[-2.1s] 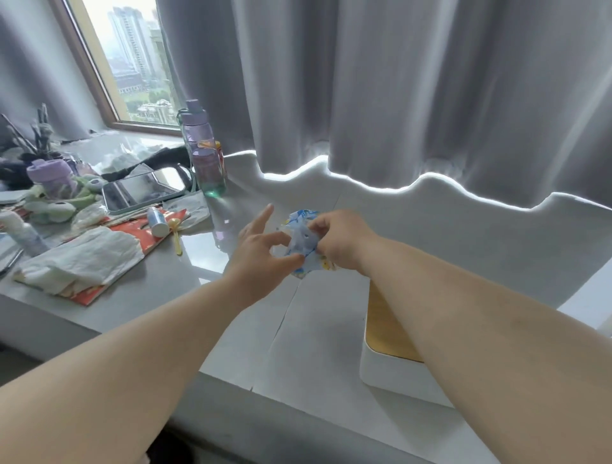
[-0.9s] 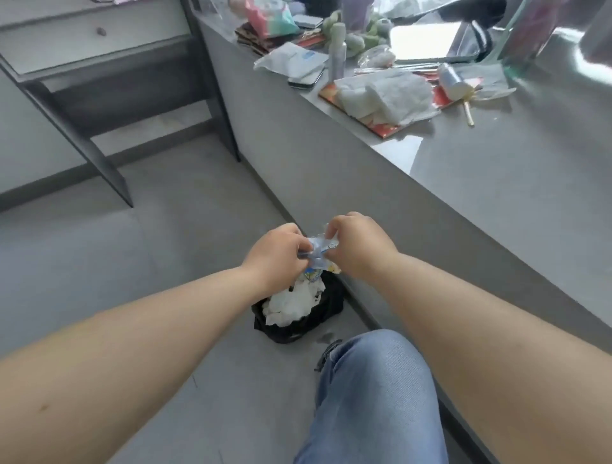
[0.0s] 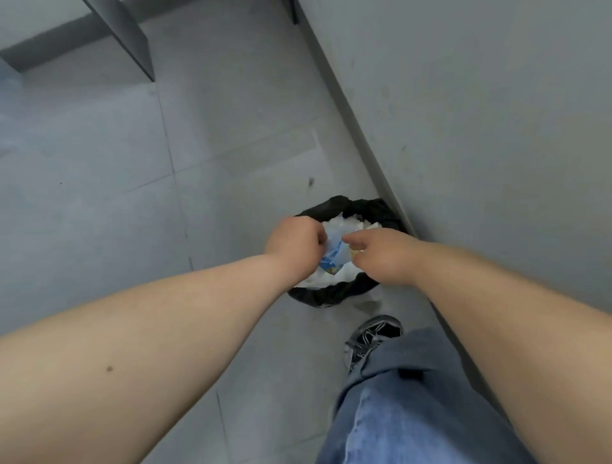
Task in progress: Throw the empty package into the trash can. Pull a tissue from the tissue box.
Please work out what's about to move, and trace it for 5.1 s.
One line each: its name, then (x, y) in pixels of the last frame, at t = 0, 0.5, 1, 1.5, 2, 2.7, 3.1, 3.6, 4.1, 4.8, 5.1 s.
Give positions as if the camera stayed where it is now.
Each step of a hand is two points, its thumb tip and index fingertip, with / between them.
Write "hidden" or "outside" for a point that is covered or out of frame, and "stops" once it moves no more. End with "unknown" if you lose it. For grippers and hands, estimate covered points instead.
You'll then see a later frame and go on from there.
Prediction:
crumpled blue and white plastic package: (336, 249) (334, 256) (312, 262) (312, 262) (312, 262) hidden hidden hidden hidden hidden hidden
left hand: (314, 243)/(315, 254) (317, 253)/(315, 256) (322, 210)/(314, 214) (313, 131)/(295, 144) unknown
right hand: (357, 252)/(342, 232) (353, 249)/(340, 230) (363, 193)/(348, 192) (381, 110)/(388, 141) unknown

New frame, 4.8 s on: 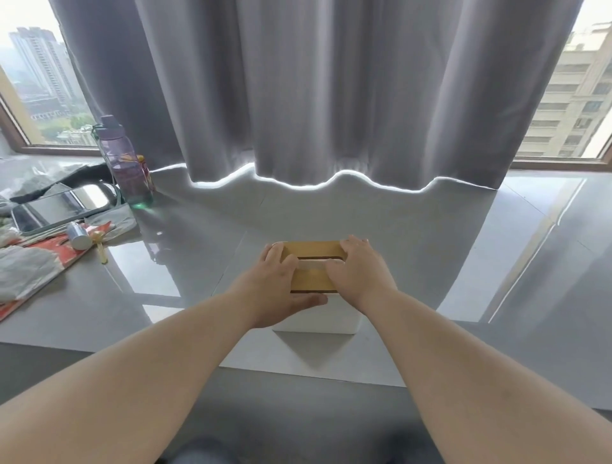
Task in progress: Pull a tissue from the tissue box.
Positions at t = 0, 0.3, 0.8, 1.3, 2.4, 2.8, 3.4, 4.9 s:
white tissue: hidden hidden hidden hidden (323, 264) (323, 265) (311, 261) (314, 248)
left hand: (326, 298)/(294, 272) (323, 293)/(294, 270) (321, 294)/(295, 271) (317, 295)/(289, 269) (305, 266)/(318, 268) (308, 263)/(311, 273) (309, 253)/(312, 260) (311, 254)/(306, 241)
right hand: (336, 260)/(334, 259) (342, 259)/(342, 263) (343, 258)/(340, 261) (340, 255)/(336, 257) (342, 250)/(330, 235) (342, 248)/(332, 233) (342, 251)/(327, 245) (333, 238)/(332, 252)

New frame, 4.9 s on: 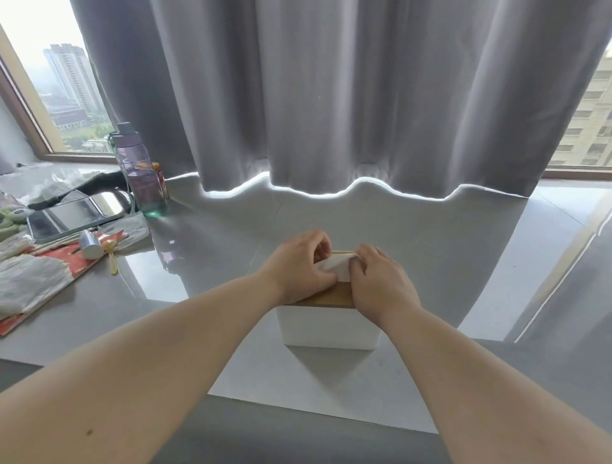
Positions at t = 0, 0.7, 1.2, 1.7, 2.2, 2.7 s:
white tissue box with wooden lid: (329, 306) (329, 306) (326, 290) (332, 283) (329, 279) (329, 275)
white tissue: (338, 265) (330, 257) (327, 249) (332, 244) (333, 239) (333, 239)
left hand: (334, 272)/(329, 258) (302, 258)/(312, 251) (280, 233)/(294, 246) (305, 231)/(318, 243) (275, 257)/(288, 250) (277, 253)/(289, 249)
right hand: (359, 255)/(358, 271) (358, 258)/(360, 263) (371, 242)/(362, 235) (359, 233)/(355, 241) (370, 268)/(375, 254) (374, 265)/(379, 254)

